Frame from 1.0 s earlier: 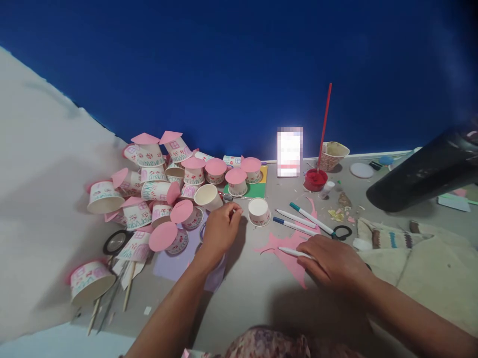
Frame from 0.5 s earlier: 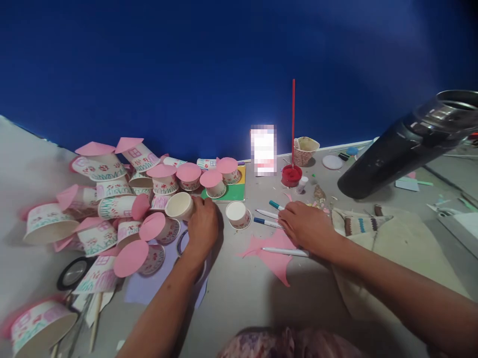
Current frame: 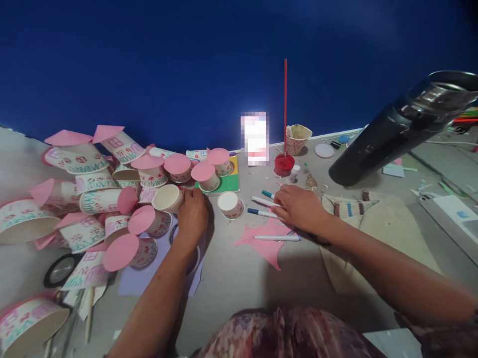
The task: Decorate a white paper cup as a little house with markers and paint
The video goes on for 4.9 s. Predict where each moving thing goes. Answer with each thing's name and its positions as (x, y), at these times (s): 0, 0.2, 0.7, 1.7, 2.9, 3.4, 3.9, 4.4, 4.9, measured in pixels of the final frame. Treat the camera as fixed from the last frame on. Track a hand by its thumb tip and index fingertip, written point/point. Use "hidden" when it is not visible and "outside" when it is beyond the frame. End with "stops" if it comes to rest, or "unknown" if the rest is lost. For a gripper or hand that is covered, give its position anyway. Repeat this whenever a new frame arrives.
white marker with pink cap: (277, 238) (277, 238) (277, 238) (277, 238) (277, 238) (272, 239) (254, 279) (256, 337) (294, 275)
white marker with grey cap: (267, 203) (277, 191) (245, 226) (278, 211) hidden (283, 190) stops
white marker with blue cap: (264, 214) (264, 214) (264, 214) (264, 214) (271, 190) (276, 197) stops
white marker with green cap: (269, 195) (269, 195) (269, 195) (269, 195) (274, 187) (281, 195) stops
left hand: (201, 201)/(202, 196) (201, 205)/(205, 200) (213, 232)/(220, 226) (224, 230)/(225, 233) (251, 255)/(251, 263) (245, 246)/(244, 244) (196, 225)/(234, 225) (174, 233)/(225, 225) (218, 253)/(237, 243)
right hand: (275, 204)/(279, 204) (283, 196)/(287, 200) (263, 224)/(261, 224) (287, 214)/(287, 214) (282, 199)/(286, 195) (283, 241)/(287, 238) (265, 277)/(259, 280) (250, 316)/(248, 335) (279, 263)/(278, 277)

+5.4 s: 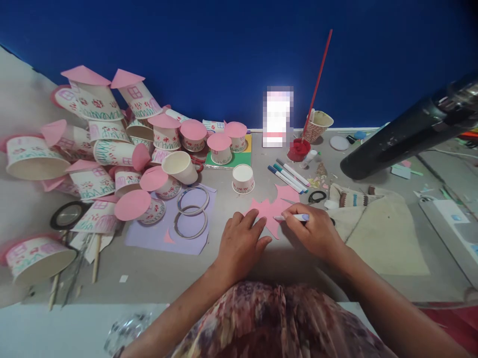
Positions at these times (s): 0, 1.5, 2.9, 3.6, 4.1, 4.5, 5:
white marker with pink cap: (294, 218) (257, 204) (245, 223) (238, 234) (130, 262) outside outside
left hand: (264, 237)/(265, 221) (231, 224)/(241, 218) (208, 219)/(211, 221) (217, 226)/(220, 230) (125, 260)/(136, 259) outside outside
right hand: (284, 212)/(281, 221) (306, 230)/(300, 230) (259, 226)/(262, 225) (254, 235)/(253, 237) (236, 246)/(236, 234) (248, 239)/(249, 241) (250, 240)/(250, 241)

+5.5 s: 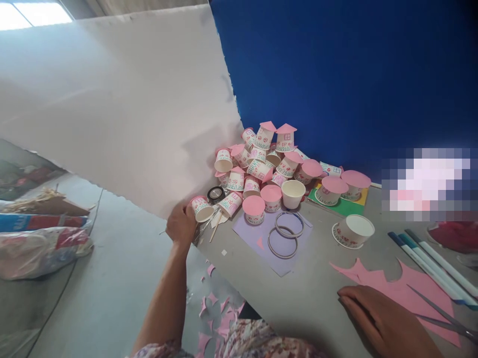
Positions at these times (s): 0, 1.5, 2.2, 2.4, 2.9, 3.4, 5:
small upside-down white paper cup: (355, 232) (355, 232) (355, 232) (355, 232) (355, 232) (355, 232) (328, 210)
paper cup house with pink roof: (202, 209) (242, 130) stops
left hand: (191, 205)/(191, 209) (241, 202)/(240, 201) (346, 301)/(345, 299) (354, 301)/(354, 303) (374, 305)/(374, 311) (356, 248)/(351, 238) (327, 215)/(328, 196)
right hand: (344, 300)/(340, 302) (341, 291)/(338, 302) outside outside outside (405, 294)/(404, 303) unknown

